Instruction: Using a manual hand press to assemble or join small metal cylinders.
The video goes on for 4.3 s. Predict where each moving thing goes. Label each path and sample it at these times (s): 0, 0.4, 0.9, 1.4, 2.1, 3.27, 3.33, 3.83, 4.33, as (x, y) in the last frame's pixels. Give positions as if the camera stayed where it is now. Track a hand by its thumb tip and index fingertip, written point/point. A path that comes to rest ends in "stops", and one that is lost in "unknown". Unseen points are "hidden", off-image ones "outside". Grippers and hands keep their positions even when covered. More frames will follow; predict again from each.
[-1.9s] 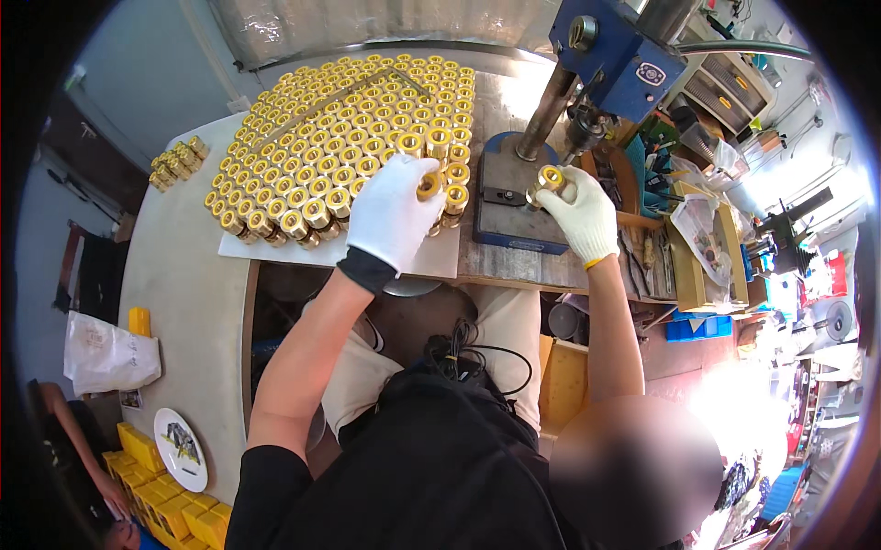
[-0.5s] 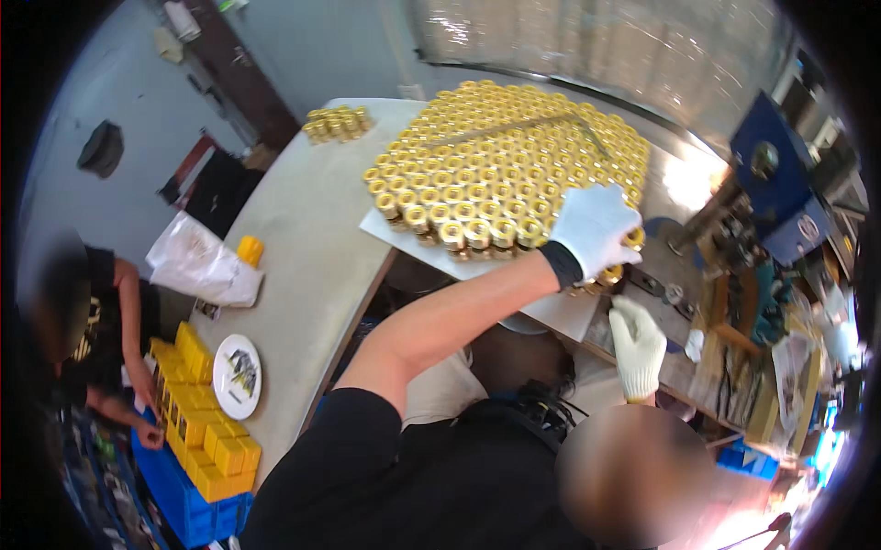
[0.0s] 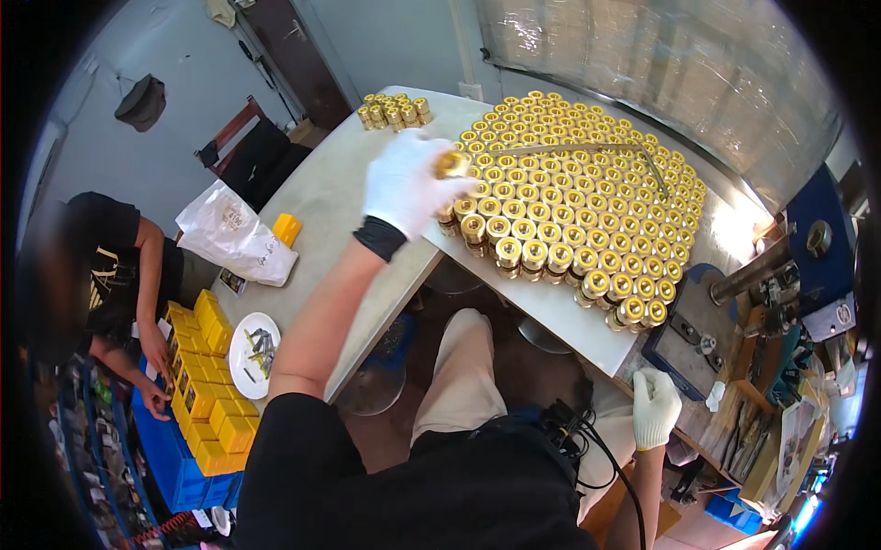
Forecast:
bunch of brass fittings: (450, 166) (373, 154) (372, 128) (368, 125) (377, 121) stops
brass cylindrical fitting: hidden hidden hidden hidden hidden (493, 299) (526, 313) (697, 332) (722, 340)
left hand: (472, 185)/(450, 156) (384, 153)/(368, 148) (379, 138)/(359, 134) (381, 133)/(368, 123) (372, 136)/(355, 128) (476, 303)/(476, 282) (504, 318)/(502, 293) (692, 331)/(694, 308) (672, 369)/(692, 327)
right hand: (639, 377)/(642, 377) (641, 379)/(645, 379) (644, 386)/(647, 386) (644, 387)/(648, 386) (640, 381)/(645, 380) (639, 376)/(643, 376) (632, 370)/(636, 369) (635, 371)/(636, 370) (664, 394)/(667, 385)

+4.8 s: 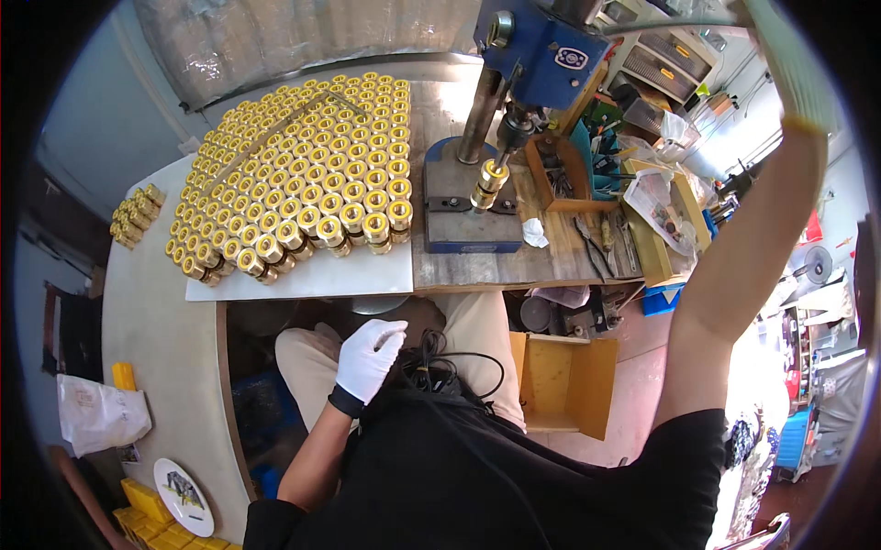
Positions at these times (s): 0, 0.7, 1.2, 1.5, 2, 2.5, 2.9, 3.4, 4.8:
brass cylindrical fitting: (489, 184) (489, 184) (489, 184) (489, 184) (476, 182) (485, 192) (341, 172) (320, 172) (320, 172)
brass cylindrical fitting: hidden (304, 247) (304, 247) (306, 248) (312, 268) (315, 284) (314, 296) (382, 244) (460, 190)
press lever with red knob: (674, 25) (578, 121) (600, 139) (663, 64) (656, 7) (656, 7) (656, 7) (656, 7) (643, 36)
left hand: (397, 334)/(402, 324) (657, 303)/(652, 254) (443, 306)/(431, 274) (323, 259)/(310, 241) (326, 275)/(310, 264) (320, 294)/(301, 279) (319, 312)/(298, 293) (375, 259)/(359, 236) (413, 339)/(411, 322)

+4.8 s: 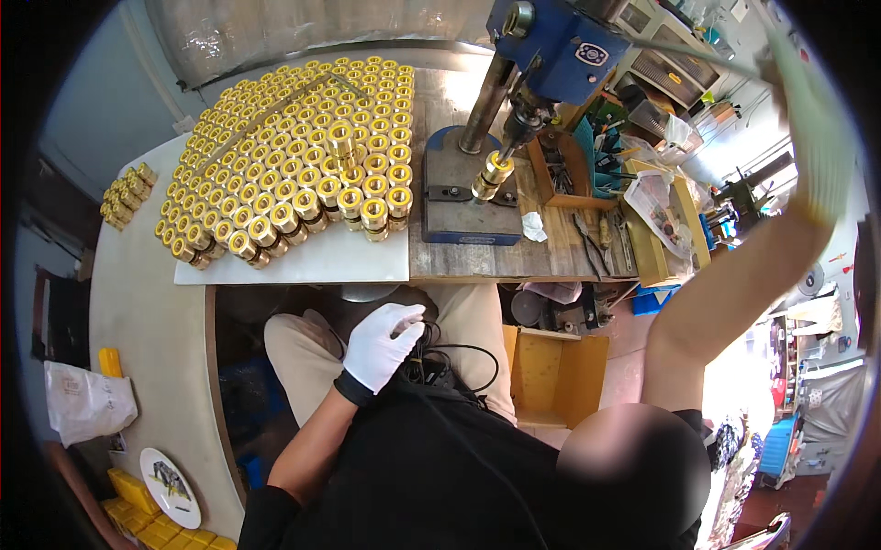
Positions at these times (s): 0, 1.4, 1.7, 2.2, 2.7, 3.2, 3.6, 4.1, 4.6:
brass cylindrical fitting: (491, 177) (491, 177) (491, 177) (495, 179) (408, 157) (374, 136) stops
brass cylindrical fitting: (374, 220) (383, 214) (379, 210) (377, 250) (375, 260) (387, 242) (472, 182) (497, 179) (497, 179)
press lever with red knob: (695, 55) (696, 126) (703, 24) (703, 24) (703, 24) (703, 24) (701, 30) (699, 38) (697, 45)
left hand: (422, 327)/(421, 309) (407, 231)/(390, 201) (396, 221)/(384, 194) (370, 262)/(354, 238) (367, 275)/(349, 251) (380, 258)/(363, 228) (473, 183)/(463, 162) (472, 241)/(458, 195) (437, 319)/(435, 296)
right hand: (780, 112)/(777, 96) (752, 185)/(764, 160) (660, 115)/(666, 94) (495, 174)/(518, 163) (412, 152)/(435, 132) (466, 208)/(465, 212) (466, 263)/(470, 266) (504, 251)/(504, 248) (779, 67)/(780, 64)

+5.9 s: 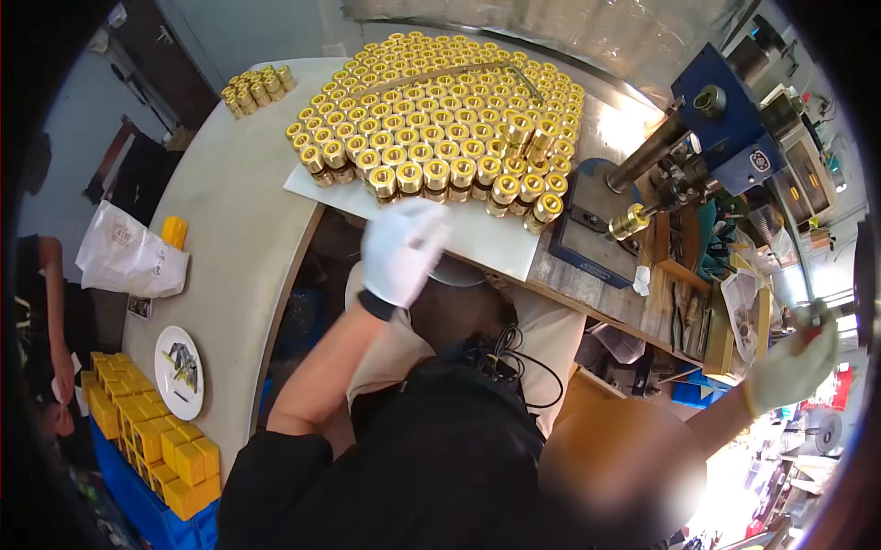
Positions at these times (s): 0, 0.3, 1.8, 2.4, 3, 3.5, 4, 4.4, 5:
brass cylindrical fitting: (629, 223) (629, 223) (528, 153) stops
brass cylindrical fitting: (384, 186) (378, 190) (400, 234) (609, 222) (625, 216) stops
press lever with red knob: (796, 243) (833, 163) (833, 163) hidden hidden (789, 231) (739, 213) (736, 226) (831, 159)
left hand: (472, 248)/(468, 230) (380, 197)/(374, 183) (383, 252)/(371, 227) (602, 220)/(602, 199) (522, 299)/(532, 268) (536, 335)/(544, 316) (737, 389)/(744, 343) (667, 409)/(699, 369) (437, 324)/(443, 310)
right hand: (799, 310)/(811, 297) (832, 221)/(829, 196) (526, 160)/(550, 156) (566, 283)/(567, 280) (729, 277)/(737, 264) (809, 275)/(819, 259) (703, 252)/(720, 229) (725, 276)/(737, 255) (686, 218)/(702, 203)

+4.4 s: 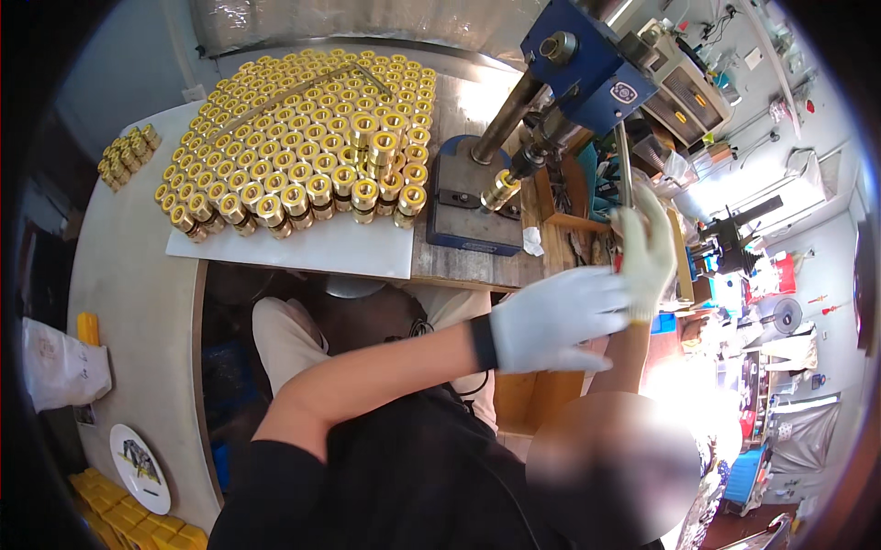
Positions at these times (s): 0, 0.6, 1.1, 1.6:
brass cylindrical fitting: (500, 191) (500, 191) (509, 185) (418, 148)
press lever with red knob: (624, 165) (725, 75) stops
left hand: (598, 363)/(619, 315) (344, 345)/(346, 329) (368, 346)/(368, 330) (376, 338)/(374, 321)
right hand: (623, 217)/(632, 193) (567, 170)/(582, 151) (506, 180)/(529, 177) (413, 154)/(434, 134)

